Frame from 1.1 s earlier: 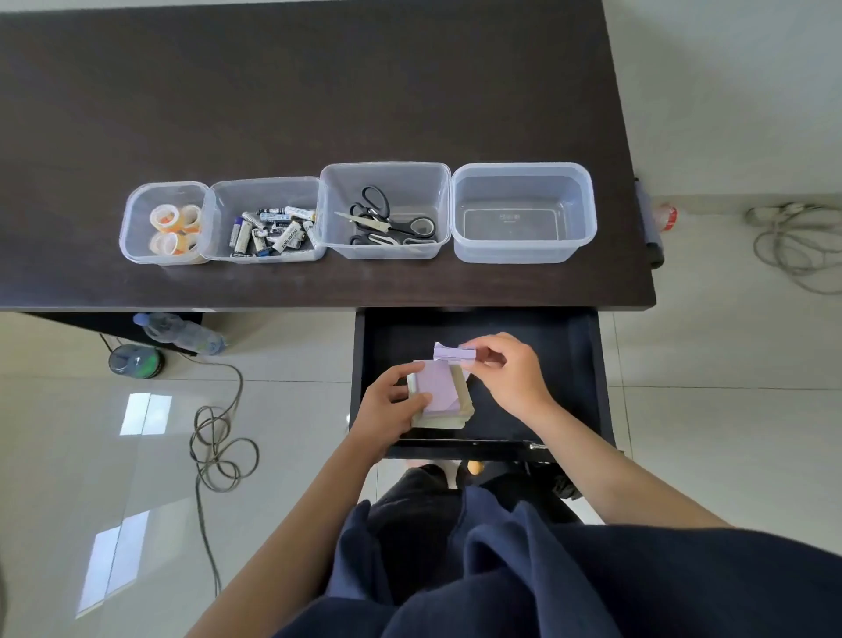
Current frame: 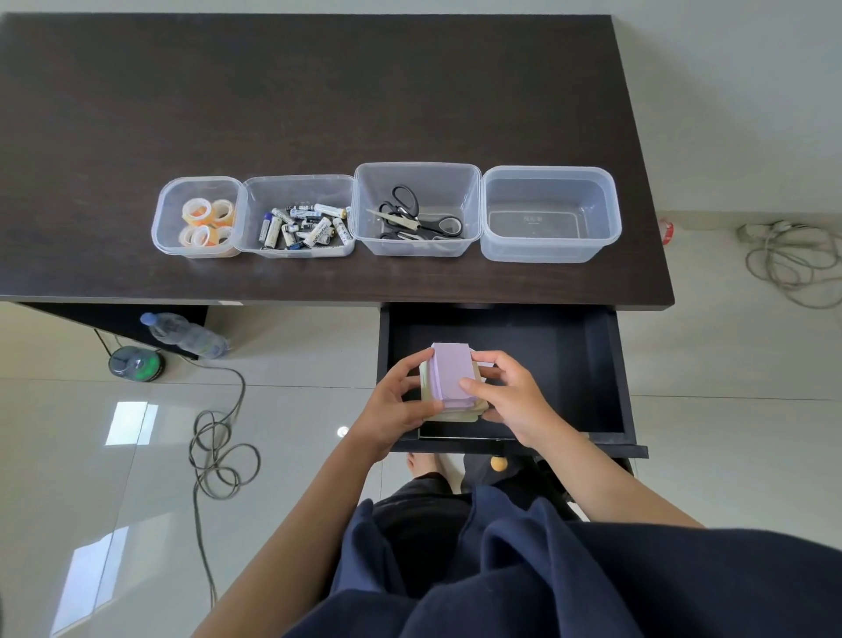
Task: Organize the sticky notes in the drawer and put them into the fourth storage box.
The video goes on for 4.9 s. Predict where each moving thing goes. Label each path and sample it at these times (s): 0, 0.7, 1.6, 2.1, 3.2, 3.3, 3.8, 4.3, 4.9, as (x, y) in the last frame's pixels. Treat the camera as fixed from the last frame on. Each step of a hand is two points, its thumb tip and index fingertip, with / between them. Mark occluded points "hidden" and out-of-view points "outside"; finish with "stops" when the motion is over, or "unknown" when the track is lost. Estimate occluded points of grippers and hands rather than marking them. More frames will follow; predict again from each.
stack of sticky note pads: (451, 392) (433, 396) (423, 393) (439, 385) (438, 365) (439, 365) (453, 360) (479, 340) (541, 179)
purple sticky note pad: (454, 372) (435, 382) (424, 384) (439, 373) hidden hidden hidden hidden hidden
pink sticky note pad: hidden (475, 363) (470, 380) (457, 356) (448, 346) (446, 347) (454, 345) (477, 323) (533, 161)
left hand: (449, 404)/(436, 352) (430, 389)/(426, 356) (418, 395)/(415, 364) (437, 386)/(433, 353) (435, 366)/(427, 334) (435, 365)/(427, 332) (439, 360)/(429, 313) (459, 337)/(456, 293) (488, 198)/(478, 179)
right hand: (457, 381)/(467, 357) (439, 393)/(445, 368) (469, 393)/(484, 370) (455, 359)/(455, 349) (454, 356)/(467, 325) (451, 357)/(459, 330) (449, 357)/(467, 324) (468, 335)/(487, 292) (526, 175)/(547, 137)

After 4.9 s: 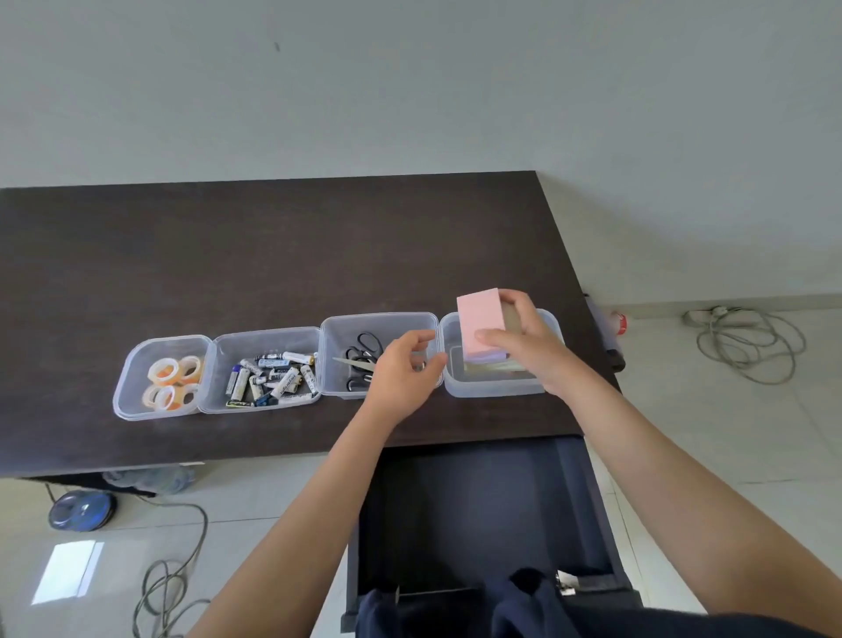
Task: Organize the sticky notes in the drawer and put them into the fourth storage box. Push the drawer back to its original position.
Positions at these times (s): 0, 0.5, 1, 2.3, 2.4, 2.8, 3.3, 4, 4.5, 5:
stack of sticky note pads: (489, 334) (471, 351) stops
pink sticky note pad: (480, 321) (464, 343) stops
black desk drawer: (484, 529) (484, 529) (484, 529) (484, 529) (484, 529) (484, 529) (484, 515) (481, 486) (473, 456) hidden
left hand: (444, 354)/(434, 332) (446, 361)/(440, 336) (446, 361)/(439, 336) (434, 414)/(429, 384) (430, 452)/(427, 420) (438, 608)/(428, 572) outside/(359, 616) (379, 552)/(360, 538) (375, 468)/(343, 441) (379, 453)/(350, 431)
right hand: (476, 332)/(490, 296) (461, 359)/(479, 324) (456, 366)/(471, 341) (481, 388)/(488, 366) (480, 418)/(481, 401) (499, 610)/(498, 615) (487, 625)/(502, 606) (474, 543)/(532, 535) (457, 473)/(519, 462) (457, 453)/(492, 446)

